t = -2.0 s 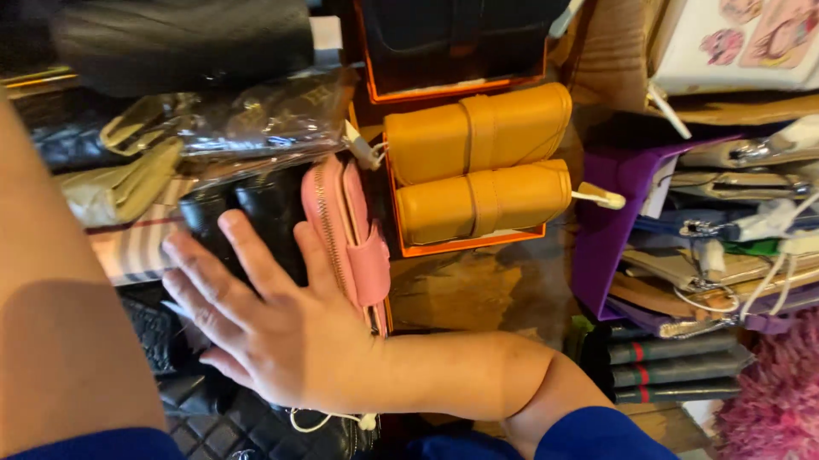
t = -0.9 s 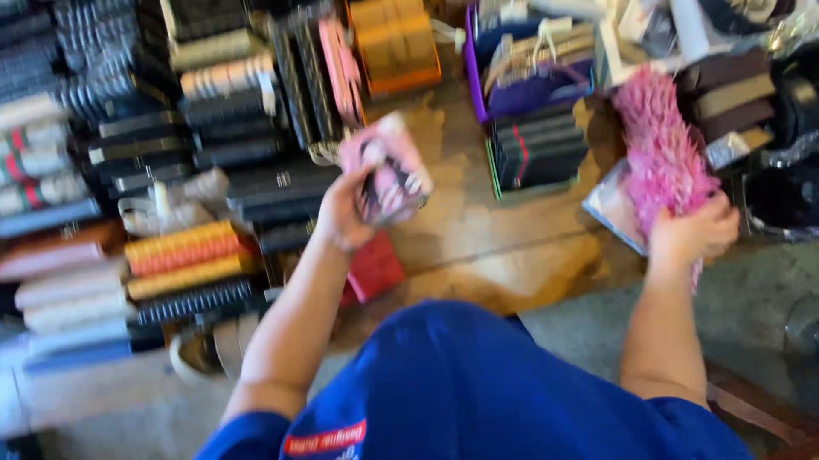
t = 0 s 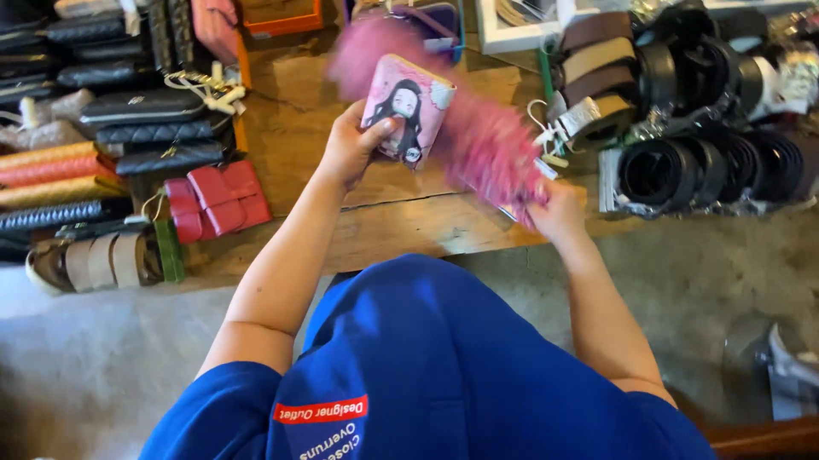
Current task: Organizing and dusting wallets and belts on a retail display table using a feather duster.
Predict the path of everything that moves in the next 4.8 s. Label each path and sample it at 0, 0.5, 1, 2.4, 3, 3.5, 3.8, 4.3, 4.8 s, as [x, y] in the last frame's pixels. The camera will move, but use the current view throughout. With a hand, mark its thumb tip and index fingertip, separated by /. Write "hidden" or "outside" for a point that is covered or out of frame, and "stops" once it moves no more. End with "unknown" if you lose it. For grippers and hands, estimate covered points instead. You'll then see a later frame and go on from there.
pink feather duster: [471, 138] [537, 74] outside outside outside outside [514, 56] [535, 58] [493, 67]
pink anime character wallet: [408, 110] [359, 91] [360, 50] outside outside outside hidden hidden hidden
left hand: [392, 125]/[390, 105] [335, 111]/[334, 104] [354, 87]/[339, 60] [353, 87]/[347, 68] [354, 86]/[350, 69] [353, 92]/[349, 77] [344, 103]/[341, 94] [271, 148]/[264, 134] [139, 218]/[113, 209]
right hand: [528, 192]/[533, 171] [549, 160]/[572, 142] [361, 89]/[375, 28] outside outside unknown

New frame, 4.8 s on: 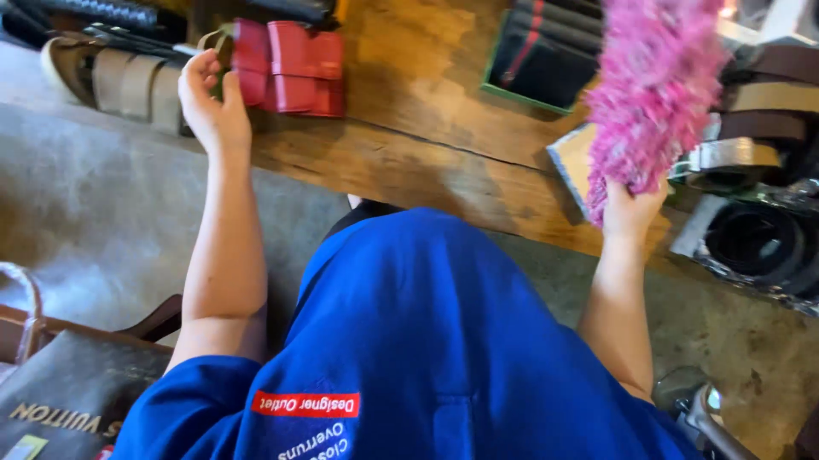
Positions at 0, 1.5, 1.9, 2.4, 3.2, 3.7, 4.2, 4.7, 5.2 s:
pink feather duster: [650, 96] [627, 183] [586, 277] [607, 276] [496, 195] [661, 198] [665, 113] [632, 116] [632, 116]
shallow white box: [575, 166] [575, 166] [582, 177] [563, 197] [482, 59] [440, 128] [470, 154] [455, 148] [400, 110]
red leather wallet with tag: [306, 68] [306, 68] [306, 68] [306, 68] [306, 68] [306, 68] [306, 68] [356, 93] [322, 93]
left hand: [233, 77]/[212, 55] [408, 147]/[430, 118] [552, 169]/[560, 140] [546, 159]/[545, 140] [459, 67]/[446, 38] [432, 119]/[426, 83] [454, 149]/[438, 102] [369, 123]/[320, 64] [339, 126]/[310, 80]
right hand: [611, 167]/[647, 146] [542, 265]/[565, 266] [573, 355]/[572, 344] [584, 356]/[585, 343] [510, 254]/[511, 248] [581, 238]/[600, 235] [602, 187]/[642, 182] [491, 167]/[523, 131] [449, 130]/[482, 93]

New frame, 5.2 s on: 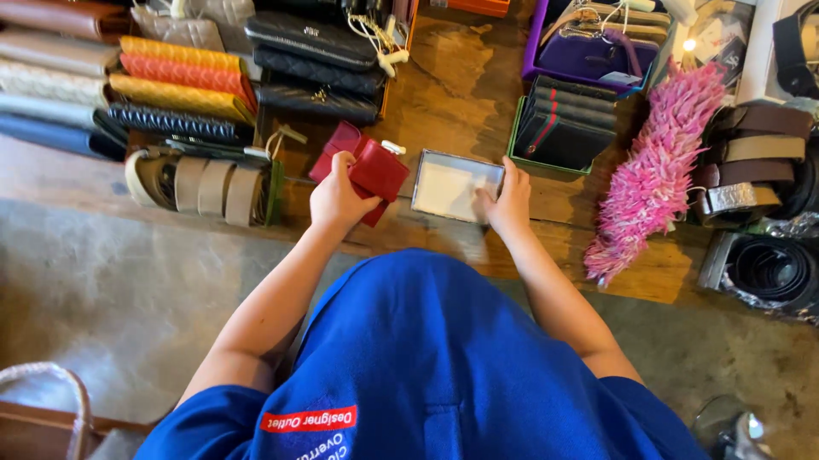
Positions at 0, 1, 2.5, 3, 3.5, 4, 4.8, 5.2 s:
shallow white box: [457, 187] [466, 208] stops
red leather wallet with tag: [376, 175] [495, 161] [498, 164] [476, 163] [468, 161] [471, 158] [505, 146] [502, 150]
left hand: [382, 198]/[353, 160] [480, 186]/[481, 120] [482, 172]/[473, 162] [449, 176]/[436, 85] [449, 176]/[428, 90] [458, 174]/[434, 91] [476, 153]/[439, 102] [475, 158]/[465, 149]
right hand: [477, 191]/[506, 157] [501, 180]/[524, 141] [475, 195]/[537, 141] [472, 193]/[526, 145] [469, 192]/[514, 157] [472, 193]/[490, 171] [509, 170]/[560, 141] [502, 177]/[550, 147]

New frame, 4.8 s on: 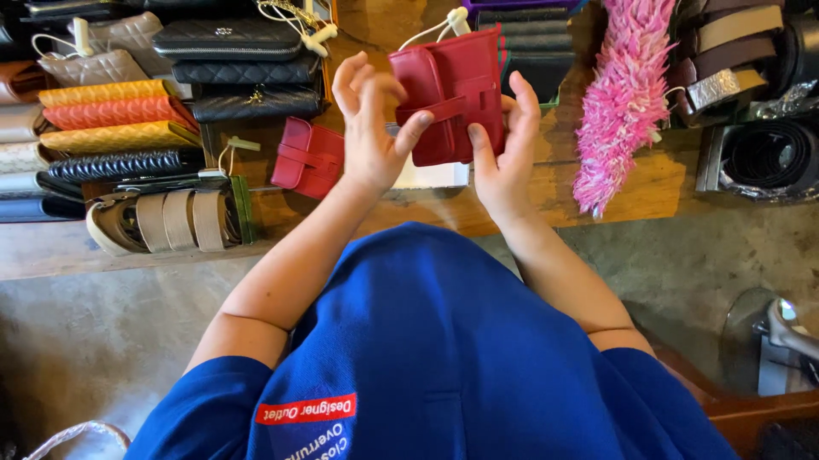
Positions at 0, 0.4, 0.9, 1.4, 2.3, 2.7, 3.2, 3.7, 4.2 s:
red leather wallet with tag: [448, 96] [446, 102] [445, 100] [455, 95] [464, 96] [467, 102] [447, 93] [439, 98] [447, 111]
left hand: [430, 114]/[376, 70] [431, 121]/[418, 114] [441, 124]/[428, 121] [451, 108]/[441, 107] [460, 110]/[450, 106] [462, 103]/[448, 88] [453, 116]/[427, 69] [448, 123]/[418, 83] [458, 147]/[409, 82]
right hand: [470, 124]/[513, 78] [465, 133]/[504, 87] [463, 134]/[508, 85] [473, 129]/[512, 85] [480, 132]/[515, 95] [483, 129]/[522, 92] [483, 107]/[489, 95] [473, 105]/[481, 95] [481, 112]/[484, 114]

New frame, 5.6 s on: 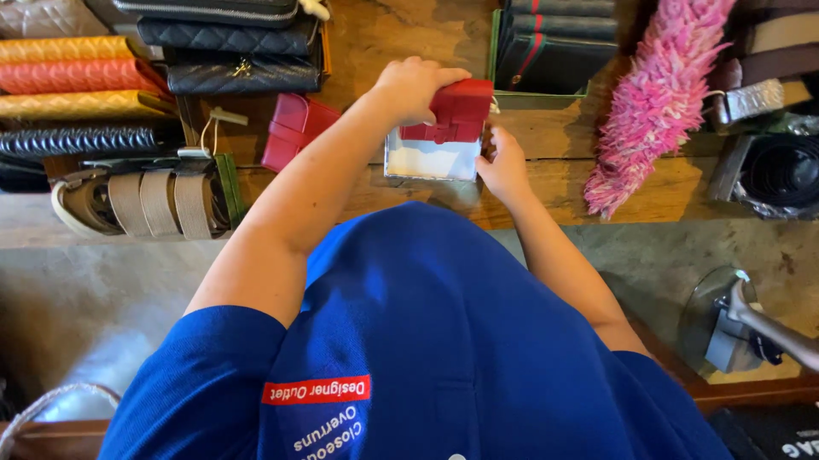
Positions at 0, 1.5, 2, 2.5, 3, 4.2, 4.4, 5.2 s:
pink feather duster: [657, 100] [666, 94] [644, 140] stops
shallow white box: [431, 153] [438, 159] [421, 182] [407, 75] [400, 16] [411, 8] [467, 3] [467, 3]
red leather wallet with tag: [450, 110] [442, 83] [431, 122] outside outside outside stops
red leather wallet: [297, 132] [436, 135] [421, 165] [412, 59] [415, 18] [415, 15] [419, 11] outside
left hand: [428, 127]/[469, 70] [411, 154]/[440, 110] [399, 206]/[408, 195] [390, 109]/[401, 97] [393, 65]/[401, 49] [421, 72]/[425, 15] [419, 78]/[423, 19] [313, 192]/[298, 157]
right hand: [477, 157]/[489, 129] [619, 153]/[678, 136] [455, 225]/[453, 202] [441, 109]/[436, 101] [441, 67]/[434, 55] [429, 6]/outside [426, 20]/outside [385, 190]/[371, 160]

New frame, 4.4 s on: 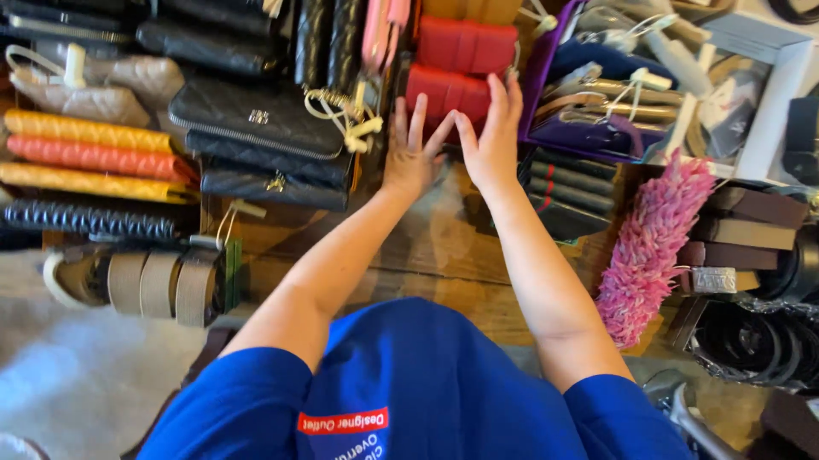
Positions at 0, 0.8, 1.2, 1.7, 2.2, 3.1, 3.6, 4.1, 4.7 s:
pink feather duster: [654, 249] [654, 249] [654, 249] [646, 257] [585, 311] [432, 297] [387, 275] stops
red leather wallet: [447, 98] [442, 56] stops
green tray of beige belts: [143, 281] [143, 281] [143, 281] [198, 250] [257, 240] [403, 255] [506, 260] [545, 271] [585, 255]
left hand: [439, 160]/[453, 118] [328, 262]/[317, 230] [18, 321]/outside [123, 256]/[120, 242] [185, 263]/[184, 247] [316, 275]/[311, 257] [435, 260]/[439, 248] [483, 264]/[480, 255] [535, 264]/[539, 246]
right hand: [457, 122]/[488, 84] [396, 258]/[385, 232] [437, 243]/[439, 226] [594, 299]/[604, 296] [563, 376]/[562, 375] [465, 264]/[462, 256] [540, 293]/[537, 285] [614, 293]/[609, 289] [632, 282]/[629, 278]

